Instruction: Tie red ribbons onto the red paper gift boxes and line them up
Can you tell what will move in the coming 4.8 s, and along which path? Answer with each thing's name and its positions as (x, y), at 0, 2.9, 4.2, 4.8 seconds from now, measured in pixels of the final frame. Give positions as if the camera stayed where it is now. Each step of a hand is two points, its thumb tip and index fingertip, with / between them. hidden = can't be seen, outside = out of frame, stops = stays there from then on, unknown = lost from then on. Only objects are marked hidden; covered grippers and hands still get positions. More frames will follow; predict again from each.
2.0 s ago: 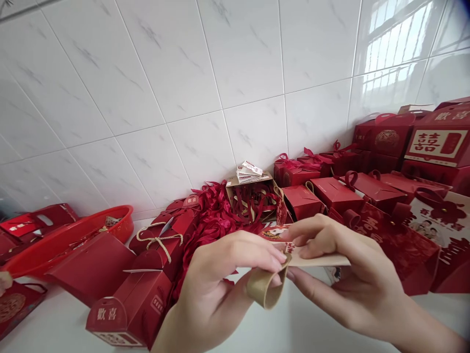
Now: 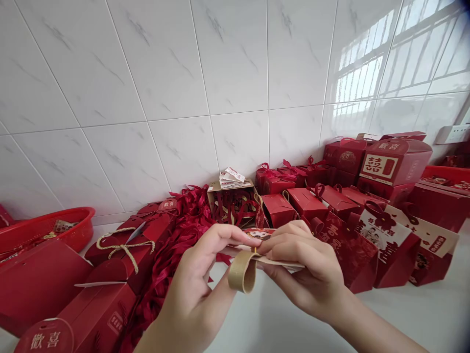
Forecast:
red gift box with cartoon couple faces and cream card: (263, 245) (447, 191) (386, 206) (411, 222)
gold ribbon strap: (242, 272) (314, 204) (303, 204) hidden
left hand: (248, 259)/(255, 246) (262, 264)/(260, 221) (281, 287)/(286, 236) (270, 262)/(261, 214)
right hand: (265, 259)/(264, 265) (463, 178)/(457, 160) (432, 196)/(425, 182) unknown

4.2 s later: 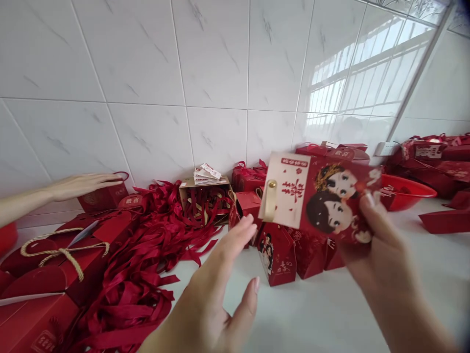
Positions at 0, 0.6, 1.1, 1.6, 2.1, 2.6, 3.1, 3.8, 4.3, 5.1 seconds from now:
red gift box with cartoon couple faces and cream card: (327, 199) (348, 215) (357, 221) (360, 232) stops
red gift box with bride and groom picture: (277, 255) (277, 255) (277, 255) (277, 255) (272, 275) (255, 332) (259, 340) (292, 324) (271, 265) (412, 173)
left hand: (242, 279)/(249, 229) (233, 255)/(227, 209) (234, 256)/(226, 208) (239, 255)/(238, 217) (241, 256)/(246, 232) (251, 268)/(267, 265) (258, 282)/(260, 236) (244, 276)/(253, 251) (215, 226)/(208, 215) (252, 261)/(239, 228)

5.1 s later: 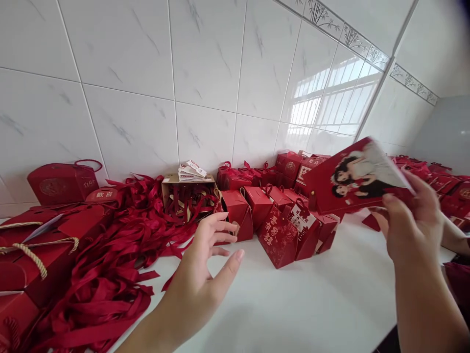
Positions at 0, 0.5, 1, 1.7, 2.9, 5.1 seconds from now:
red gift box with bride and groom picture: (356, 180) (308, 214) (302, 224) stops
left hand: (239, 246)/(228, 220) (239, 245)/(228, 221) (245, 256)/(239, 234) (274, 270)/(262, 247) (282, 263)/(271, 246) unknown
right hand: (383, 194)/(401, 169) (311, 209)/(316, 195) (298, 226)/(301, 215) (350, 226)/(344, 219) (333, 225)/(328, 221) (204, 270)/(202, 235)

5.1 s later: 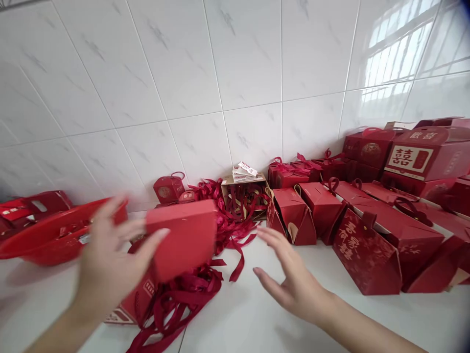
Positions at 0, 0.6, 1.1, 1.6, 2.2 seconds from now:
plain red gift box: hidden (272, 261) (268, 255) (273, 261) (276, 271)
white printed wedding card: hidden hidden (244, 167) (241, 167) (265, 233)
right hand: (260, 269)/(255, 235) (282, 236)/(284, 243) (282, 243)/(278, 246) (283, 237)/(277, 242) (285, 248)/(286, 233)

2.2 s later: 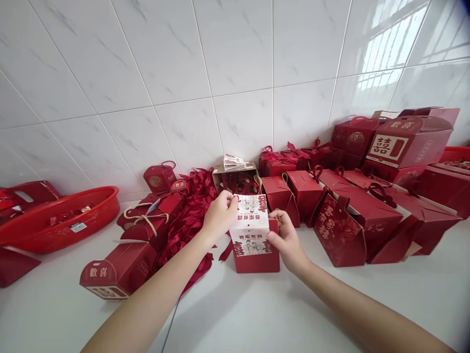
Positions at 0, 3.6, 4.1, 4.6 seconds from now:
plain red gift box: (256, 249) hidden hidden (279, 278)
white printed wedding card: (250, 218) hidden hidden (279, 277)
dark red ribbon strap: hidden (327, 205) (308, 204) (337, 225)
right hand: (265, 229)/(268, 216) (286, 225)/(291, 226) (285, 224)/(276, 226) (288, 227)/(289, 218)

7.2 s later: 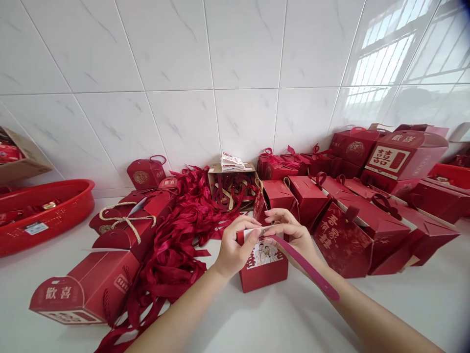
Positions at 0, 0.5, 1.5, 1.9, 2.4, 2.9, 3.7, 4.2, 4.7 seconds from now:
plain red gift box: (263, 262) (263, 264) (283, 309) (292, 328) (284, 312) (273, 272) (276, 252) (279, 247) (279, 245)
white printed wedding card: (263, 251) (263, 250) (269, 298) (276, 323) (274, 307) (273, 276) (280, 258) (273, 254) (277, 247)
dark red ribbon strap: (305, 265) (300, 261) (264, 243) (258, 245) (264, 247) (297, 255) (307, 290) (289, 290) (300, 283)
left hand: (260, 229)/(263, 234) (260, 232)/(263, 238) (241, 229)/(265, 222) (247, 227)/(240, 236) (234, 222)/(252, 220) (273, 258)/(290, 241) (271, 274)/(298, 270) (269, 273)/(290, 271) (276, 266)/(295, 266)
right hand: (264, 240)/(265, 237) (265, 234)/(269, 220) (251, 281)/(275, 264) (251, 312)/(273, 274) (261, 293)/(285, 276) (284, 289)/(297, 271) (283, 293)/(286, 285) (281, 282)/(280, 290) (284, 282)/(294, 270)

